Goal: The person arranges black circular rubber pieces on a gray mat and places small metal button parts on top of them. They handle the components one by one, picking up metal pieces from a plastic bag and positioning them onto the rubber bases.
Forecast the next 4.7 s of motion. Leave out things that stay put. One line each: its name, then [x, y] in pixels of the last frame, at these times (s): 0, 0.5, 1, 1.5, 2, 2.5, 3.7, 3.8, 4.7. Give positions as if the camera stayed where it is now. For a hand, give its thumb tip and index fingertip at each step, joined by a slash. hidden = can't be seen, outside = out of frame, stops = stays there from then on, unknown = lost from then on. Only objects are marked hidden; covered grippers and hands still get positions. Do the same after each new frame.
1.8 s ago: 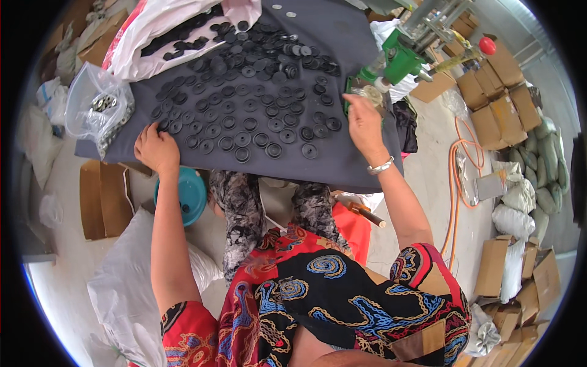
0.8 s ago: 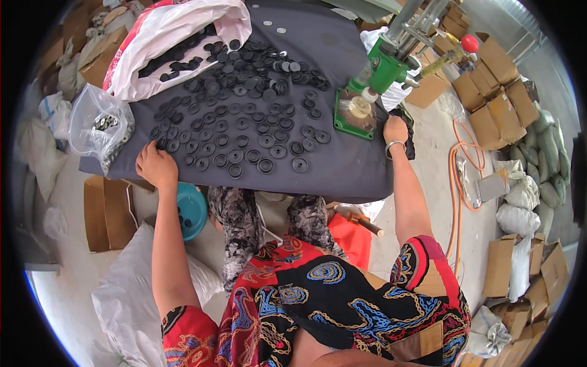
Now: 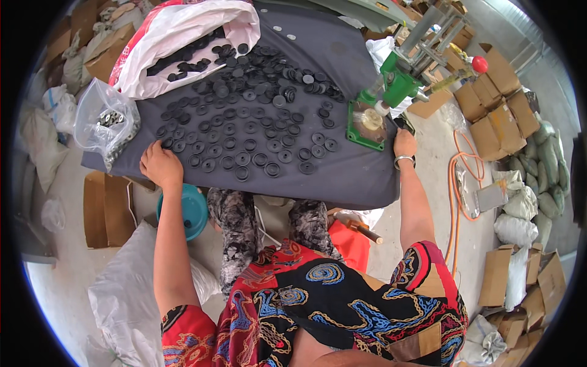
right hand: [397, 127]/[400, 135] [363, 124]/[364, 123] [329, 128]/[328, 122] [312, 117]/[307, 110] [301, 94]/[298, 91] [302, 102]/[306, 94] [283, 88]/[285, 78] [282, 90]/[283, 78] [290, 90]/[292, 81]

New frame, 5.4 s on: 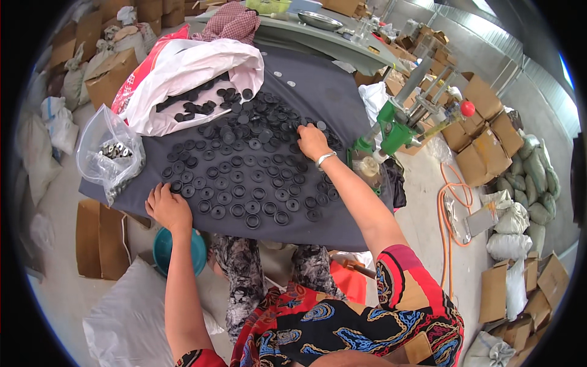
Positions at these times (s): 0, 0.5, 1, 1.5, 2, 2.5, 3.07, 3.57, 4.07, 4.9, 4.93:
right hand: [301, 140]/[301, 133] [305, 137]/[303, 124] [312, 141]/[309, 135] [317, 135]/[313, 130] [320, 146]/[318, 134] [326, 146]/[318, 139] [325, 159]/[314, 157] [319, 164]/[306, 162] [315, 181]/[305, 181] [318, 159]/[306, 146] [318, 160]/[306, 147]

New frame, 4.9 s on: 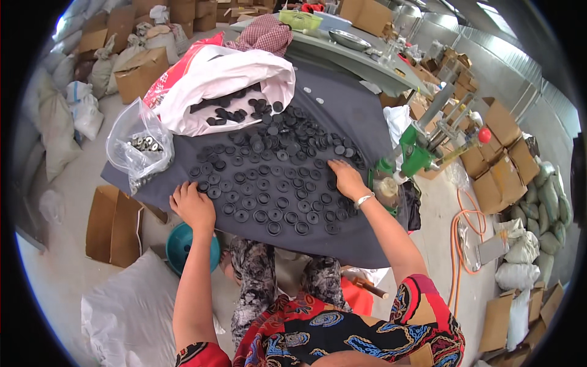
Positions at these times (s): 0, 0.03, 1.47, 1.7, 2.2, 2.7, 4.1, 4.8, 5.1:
right hand: [341, 176]/[330, 161] [340, 177]/[330, 163] [337, 153]/[337, 145] [339, 149]/[340, 140] [332, 162]/[337, 156] [338, 152]/[337, 144] [356, 181]/[355, 171] [365, 165]/[357, 161] [360, 169]/[351, 163]

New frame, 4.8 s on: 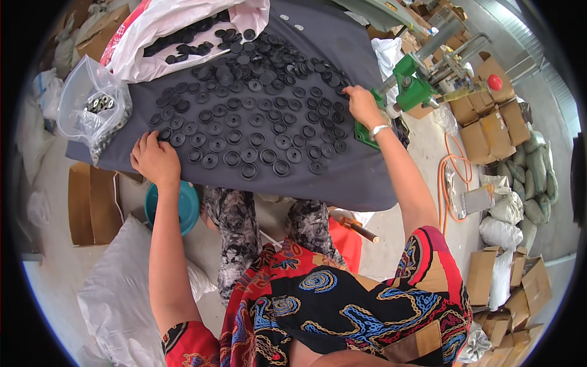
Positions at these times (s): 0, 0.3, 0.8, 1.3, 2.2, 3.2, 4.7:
left hand: [159, 143]/[156, 133] [159, 143]/[156, 133] [159, 142]/[156, 132] [159, 142]/[156, 132] [160, 139]/[158, 130] [178, 107]/[162, 97] [120, 102]/[113, 92]
right hand: [354, 97]/[345, 92] [348, 101]/[338, 95] [355, 99]/[346, 94] [350, 106]/[346, 99] [307, 111]/[312, 92] [354, 163]/[363, 149] [354, 164]/[362, 151]

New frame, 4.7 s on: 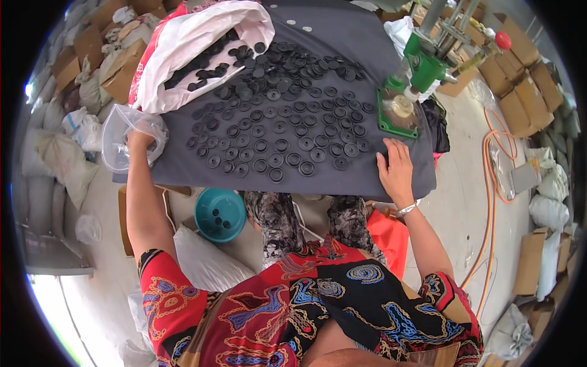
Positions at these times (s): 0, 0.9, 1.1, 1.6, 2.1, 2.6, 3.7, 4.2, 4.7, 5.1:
handful of metal button parts: hidden [141, 133] [132, 134] [159, 187] [248, 216] [243, 215] [229, 218] stops
left hand: [155, 130]/[147, 122] [131, 118]/[134, 116] [121, 127]/[126, 124] [142, 183]/[147, 173] [230, 200]/[240, 197] [231, 205]/[239, 202] [210, 207]/[222, 202] [207, 208]/[220, 202] stops
right hand: [381, 154]/[386, 140] [381, 155]/[385, 141] [379, 153]/[383, 140] [381, 152]/[385, 139] [258, 230]/[246, 221] [262, 233]/[255, 231] [211, 146]/[209, 140] [210, 147]/[209, 140] [209, 150]/[208, 143] [203, 173]/[199, 165]

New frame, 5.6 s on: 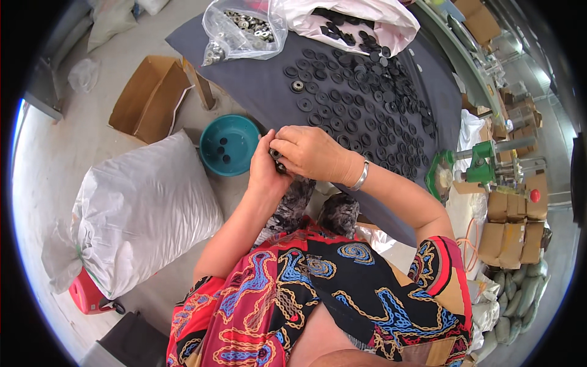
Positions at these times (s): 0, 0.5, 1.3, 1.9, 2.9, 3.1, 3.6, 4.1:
handful of metal button parts: [278, 161] [277, 155] [273, 153] [289, 166] [278, 155] [282, 156] stops
round metal button part: hidden hidden hidden hidden [310, 100] [325, 73] stops
left hand: [268, 131]/[277, 132] [265, 129]/[281, 136] [259, 129]/[276, 136] [271, 126]/[294, 138] [264, 124]/[289, 142] [265, 127]/[292, 142] unknown
right hand: [283, 159]/[278, 147] [300, 76]/[299, 69] [294, 75]/[298, 73] [282, 150]/[277, 142] [315, 103]/[311, 94] [327, 77]/[324, 70] [322, 82]/[321, 75] [323, 82]/[325, 77]

